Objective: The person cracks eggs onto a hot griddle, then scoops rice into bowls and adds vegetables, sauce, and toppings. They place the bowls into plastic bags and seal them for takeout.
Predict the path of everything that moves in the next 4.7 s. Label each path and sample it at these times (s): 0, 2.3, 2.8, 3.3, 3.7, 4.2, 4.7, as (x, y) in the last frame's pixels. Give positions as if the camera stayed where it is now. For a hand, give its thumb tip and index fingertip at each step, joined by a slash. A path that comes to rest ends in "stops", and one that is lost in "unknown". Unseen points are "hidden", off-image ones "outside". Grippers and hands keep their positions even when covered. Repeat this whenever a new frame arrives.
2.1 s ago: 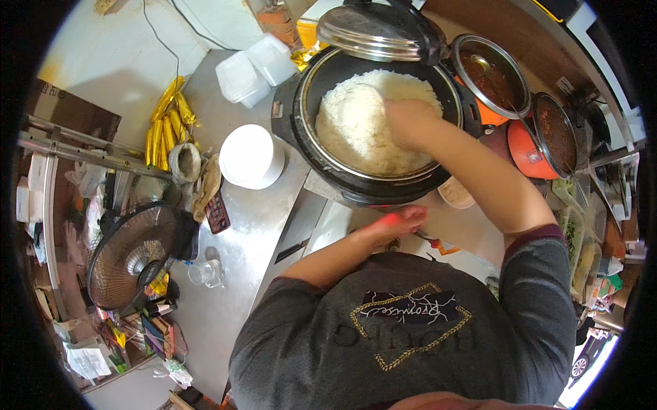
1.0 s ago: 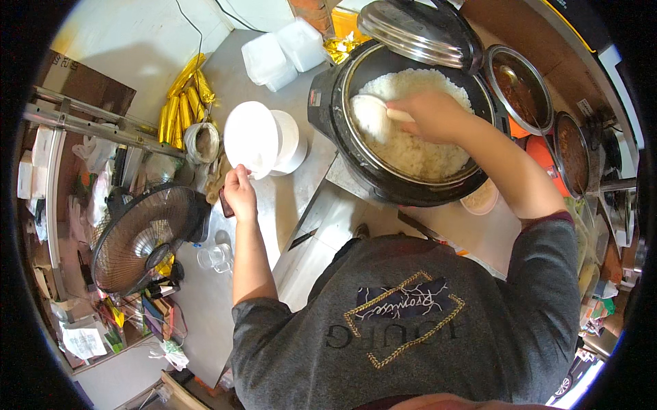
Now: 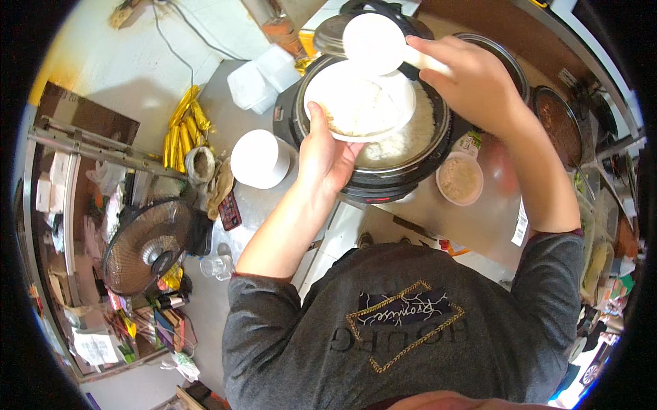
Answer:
white rice paddle: (388, 48) (370, 136) (361, 75) (522, 81) (535, 128) (410, 82) (353, 110)
white plastic bowl: (359, 100) (499, 206) stops
white plastic bowl: (257, 158) (206, 174) (346, 79) (458, 150) (431, 206) (458, 175) (458, 175)
left hand: (314, 100)/(344, 94) (232, 181)/(220, 177) (308, 84)/(317, 76) (399, 148)/(423, 151) (406, 195)/(414, 201) (365, 216)/(366, 219) (272, 176)/(271, 170)
right hand: (427, 86)/(412, 55) (400, 143)/(380, 133) (405, 75)/(381, 51) (534, 109)/(525, 85) (559, 169)/(552, 139) (433, 108)/(428, 90) (379, 112)/(366, 104)

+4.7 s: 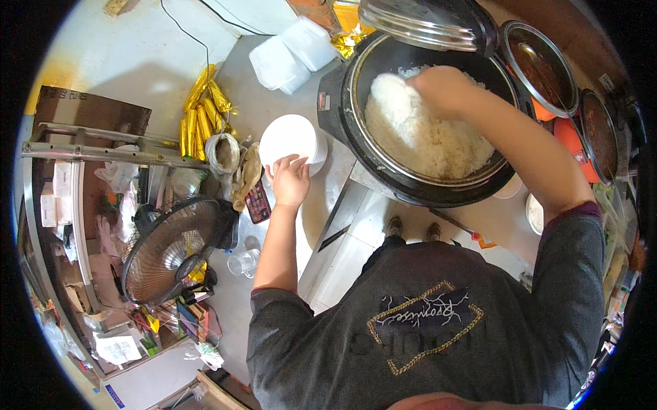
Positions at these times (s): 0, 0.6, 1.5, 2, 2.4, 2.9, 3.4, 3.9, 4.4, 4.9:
white rice paddle: (398, 94) (421, 137) (419, 41) (446, 93) (446, 93) (446, 93) hidden hidden hidden hidden
white plastic bowl: (288, 143) (238, 195) (371, 90) (294, 207) (432, 247) (500, 239) (480, 220) (476, 217) (510, 224) (510, 224)
short paper receipt: hidden hidden hidden hidden hidden hidden (557, 230) (555, 216) (552, 220) (551, 225)
left hand: (307, 166)/(305, 159) (248, 181)/(251, 172) (317, 106)/(340, 93) (248, 234)/(269, 199) (371, 278)/(379, 226) (478, 223)/(483, 213) (463, 217)/(463, 211) (467, 218)/(446, 214) (521, 251)/(521, 246) (539, 249)/(544, 223)
right hand: (435, 103)/(419, 91) (463, 155)/(439, 137) (467, 65)/(451, 41) unknown

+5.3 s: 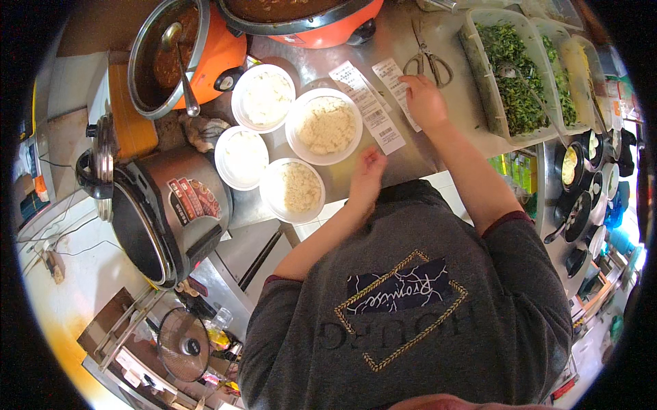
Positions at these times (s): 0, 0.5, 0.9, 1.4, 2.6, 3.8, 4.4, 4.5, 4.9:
white plastic bowl: (323, 126) (323, 125) (342, 126) (477, 107) (526, 60) (534, 68) (556, 71) (552, 71) (517, 99)
metal serving spoon: (536, 94) (529, 79) (524, 68) (515, 37) (547, 61) (580, 110) (584, 96) (579, 80) hidden
left hand: (381, 157)/(374, 148) (327, 149)/(328, 145) (330, 158)/(329, 141) (424, 142)/(416, 108) (482, 49)/(485, 46) (496, 59)/(489, 49) (523, 53)/(524, 53) (514, 55)/(518, 54) (456, 105)/(461, 85)
right hand: (409, 89)/(401, 79) (474, 91)/(472, 79) (544, 107)/(534, 85) (548, 83)/(527, 56) (567, 117)/(563, 89) (585, 125)/(574, 113) (595, 143)/(592, 121) (593, 138)/(589, 115) (563, 77)/(559, 53)

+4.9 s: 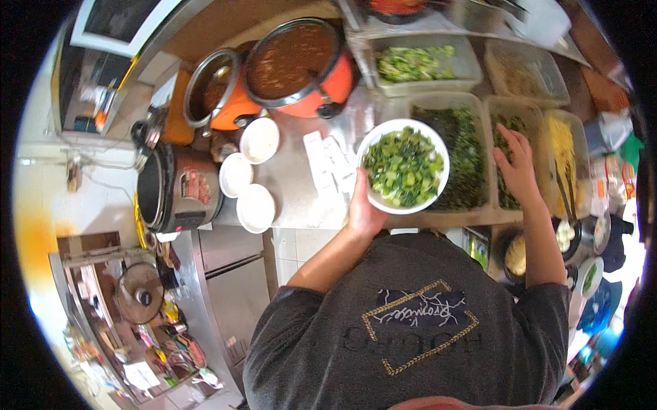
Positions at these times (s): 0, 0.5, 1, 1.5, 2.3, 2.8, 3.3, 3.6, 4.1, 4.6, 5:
white plastic bowl: (403, 166) (284, 187) (278, 173) (273, 159) (264, 152) (255, 136) (247, 94) (247, 95) (248, 94) (283, 153) (444, 217)
long-handled metal ladle: (320, 90) (298, 61) (282, 31) (324, 46) (297, 55) (301, 46) (255, 67) (261, 61) (285, 42) (342, 86) (342, 86)
left hand: (355, 169)/(380, 157) (249, 202)/(270, 186) unknown
right hand: (495, 151)/(497, 127) (330, 67)/(327, 53) (346, 29)/(323, 22) (365, 40)/(356, 34) (366, 38)/(361, 35) (369, 34)/(363, 33) (348, 59)/(334, 46) (353, 69)/(332, 51) (351, 55)/(346, 49) (410, 155)/(419, 133) (526, 248)/(528, 253)

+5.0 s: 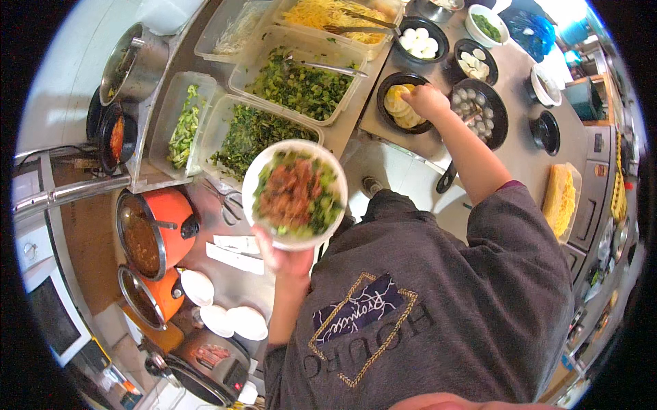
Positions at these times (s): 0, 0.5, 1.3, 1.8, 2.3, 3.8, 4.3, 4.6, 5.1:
white plastic bowl: (295, 195) (281, 169) (229, 275) (266, 293) (263, 265) (248, 269) (235, 261) (245, 322) outside
white order receipt: hidden hidden hidden hidden hidden (212, 259) (213, 273) (246, 324) (373, 406)
fried egg: (400, 101) (394, 105) (246, 283) (286, 298) (284, 265) (270, 263) (259, 250) (271, 314) (376, 399)
clear plastic lid: hidden hidden hidden hidden hidden (243, 274) (229, 268) (240, 327) outside
left hand: (251, 229)/(269, 194) (262, 192)/(275, 164) (235, 291)/(241, 264) (279, 309)/(282, 287) (274, 272)/(284, 254) (244, 246)/(241, 252) (235, 263)/(232, 264) (270, 307)/(266, 298) (381, 385)/(376, 379)
right hand: (404, 96)/(414, 95) (395, 92)/(398, 85) (140, 58)/(138, 39) outside unknown

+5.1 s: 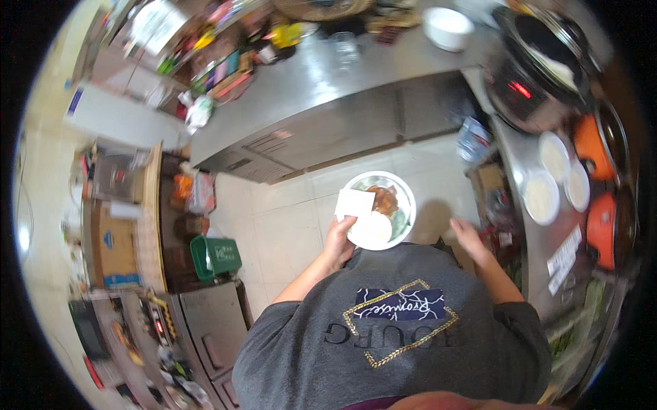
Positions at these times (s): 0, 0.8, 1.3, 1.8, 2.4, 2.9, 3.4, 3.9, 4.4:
white plastic bowl: (376, 210) (226, 149) (231, 121) stops
white order receipt: (355, 204) (199, 155) (207, 135) (207, 135) hidden hidden hidden hidden hidden
fried egg: (372, 229) (223, 154) (224, 124) stops
clear plastic lid: (377, 209) (225, 148) (230, 121) stops
white plastic bag with green print: hidden hidden hidden hidden (200, 139) (194, 128) (199, 125) (197, 117) (199, 128)
left hand: (355, 217)/(360, 206) (227, 159)/(232, 157) (203, 137)/(214, 141) (175, 112)/(182, 114) (193, 147)/(199, 145) (192, 136)/(188, 130) (190, 138)/(186, 136) (183, 150)/(182, 139) (179, 149)/(183, 144)
right hand: (450, 223)/(451, 222) (222, 83)/(217, 80) (174, 31)/(174, 29) unknown

